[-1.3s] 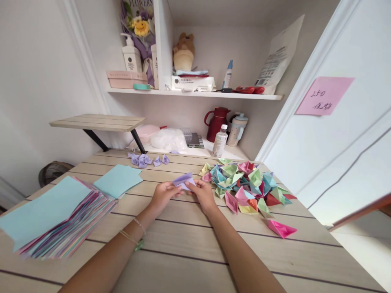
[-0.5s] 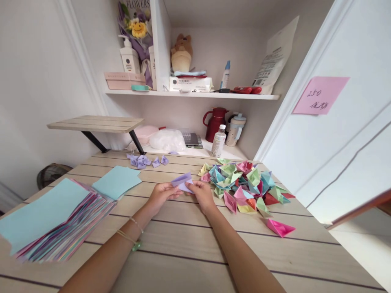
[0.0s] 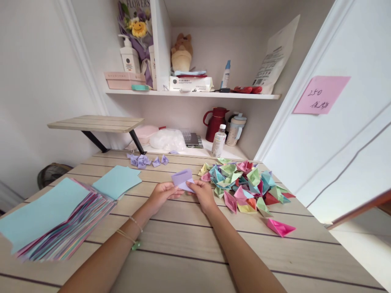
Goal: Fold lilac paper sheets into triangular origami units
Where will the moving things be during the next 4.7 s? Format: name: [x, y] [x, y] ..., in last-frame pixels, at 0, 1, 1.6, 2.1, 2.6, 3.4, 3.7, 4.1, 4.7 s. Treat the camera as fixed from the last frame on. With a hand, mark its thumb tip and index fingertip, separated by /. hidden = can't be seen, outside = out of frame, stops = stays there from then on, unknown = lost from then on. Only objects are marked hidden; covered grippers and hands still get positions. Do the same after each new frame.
lilac origami paper: [183, 180] [183, 182] [175, 175] [178, 184] [182, 180] [185, 179] [184, 178] [183, 182] [184, 178]
left hand: [180, 189]/[182, 188] [181, 187]/[181, 187] [172, 182]/[174, 184] [170, 182]/[172, 176] [176, 188]/[176, 179] [181, 190]/[179, 179] [181, 188]/[175, 174] [181, 189]/[175, 177] [182, 189]/[181, 185]
right hand: [188, 184]/[188, 187] [184, 189]/[189, 180] [191, 184]/[198, 182] [185, 194]/[187, 173] [183, 195]/[183, 184] [191, 183]/[196, 186] [190, 183]/[196, 186] [189, 185]/[194, 187] [186, 189]/[192, 175]

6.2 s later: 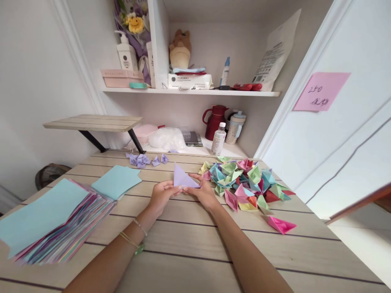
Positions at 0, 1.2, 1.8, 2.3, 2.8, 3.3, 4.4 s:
lilac origami paper: [183, 178] [177, 175] [181, 187] [182, 188] [180, 194] [183, 197] [180, 196]
left hand: [181, 188]/[180, 186] [173, 184]/[171, 182] [175, 184]/[178, 182] [175, 185]/[178, 183] [177, 184]/[180, 185] [179, 188]/[183, 188] [177, 187]/[176, 187]
right hand: [186, 191]/[189, 176] [189, 183]/[187, 186] [186, 187]/[183, 186] [186, 188]/[184, 184] [185, 192]/[181, 188] [185, 194]/[179, 188] [191, 180]/[185, 181]

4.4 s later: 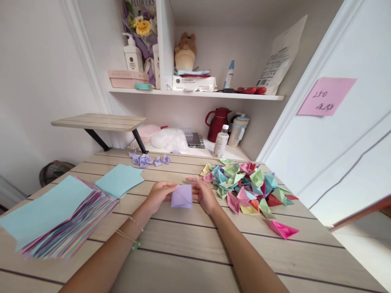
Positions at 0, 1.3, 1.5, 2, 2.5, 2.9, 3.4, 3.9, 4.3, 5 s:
lilac origami paper: [182, 196] [183, 198] [184, 197] [181, 190] [181, 189] [181, 191] [181, 192] [183, 189] [182, 188] [186, 189]
left hand: [180, 187]/[178, 187] [182, 191]/[183, 196] [181, 191]/[183, 192] [177, 188]/[179, 182] [177, 191]/[180, 181] [178, 191]/[181, 182] [181, 199]/[185, 184] [182, 195]/[183, 184] [181, 192]/[182, 186] [180, 186]/[181, 179]
right hand: [194, 181]/[187, 182] [187, 186]/[186, 188] [188, 184]/[187, 187] [186, 193]/[185, 184] [186, 196]/[184, 184] [188, 191]/[184, 185] [188, 187]/[186, 187] [186, 189]/[186, 186] [184, 196]/[184, 186] [192, 183]/[194, 189]

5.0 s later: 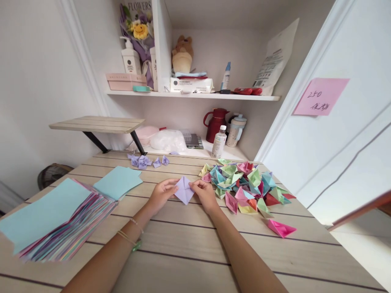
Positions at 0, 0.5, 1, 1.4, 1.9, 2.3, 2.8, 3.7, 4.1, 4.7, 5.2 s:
lilac origami paper: [184, 190] [183, 185] [184, 189] [186, 188] [184, 185] [183, 184] [184, 187] [182, 190] [183, 192] [180, 197] [181, 197]
left hand: [178, 187]/[179, 180] [174, 184]/[175, 183] [176, 188]/[176, 183] [177, 188]/[176, 181] [174, 186]/[172, 184] [173, 187]/[171, 185] [173, 190]/[171, 187] [177, 187]/[176, 189] [179, 190]/[177, 191] stops
right hand: [190, 184]/[192, 190] [193, 185]/[192, 183] [192, 183]/[195, 188] [193, 183]/[196, 186] [195, 182]/[194, 182] [193, 186]/[194, 183] [194, 183]/[195, 186] [191, 185]/[193, 187] [190, 186]/[194, 188] [184, 195]/[186, 185] [186, 192]/[185, 190]

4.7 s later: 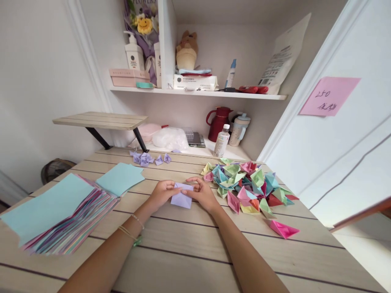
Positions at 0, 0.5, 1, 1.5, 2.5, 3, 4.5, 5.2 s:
lilac origami paper: [182, 195] [183, 195] [186, 196] [182, 181] [183, 185] [183, 183] stops
left hand: [182, 190]/[181, 192] [183, 189]/[179, 190] [184, 191]/[181, 193] [176, 180]/[180, 184] [179, 190]/[179, 183] [180, 191]/[181, 188] [184, 190]/[184, 186] [180, 188]/[178, 185]
right hand: [186, 193]/[188, 183] [188, 190]/[187, 188] [190, 184]/[190, 188] [189, 184]/[190, 176] [190, 190]/[189, 186] [189, 189]/[188, 188] [188, 190]/[189, 181] [192, 183]/[191, 177]

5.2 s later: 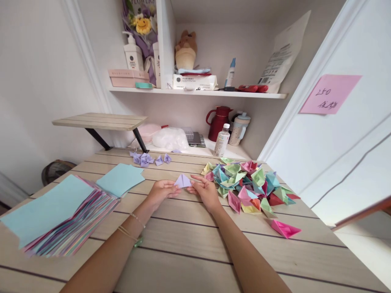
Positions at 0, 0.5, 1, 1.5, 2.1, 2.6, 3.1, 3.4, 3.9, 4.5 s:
lilac origami paper: [183, 181] [185, 183] [182, 187] [184, 187] [184, 189] [187, 186] [184, 187] [183, 192] [183, 182] [183, 184]
right hand: [192, 183]/[191, 177] [194, 181]/[193, 181] [187, 190]/[187, 181] [188, 192]/[187, 183] [188, 187]/[184, 189] [188, 189]/[185, 185] [187, 187]/[188, 187] [187, 189]/[185, 179] [189, 186]/[186, 179] [189, 190]/[185, 182]

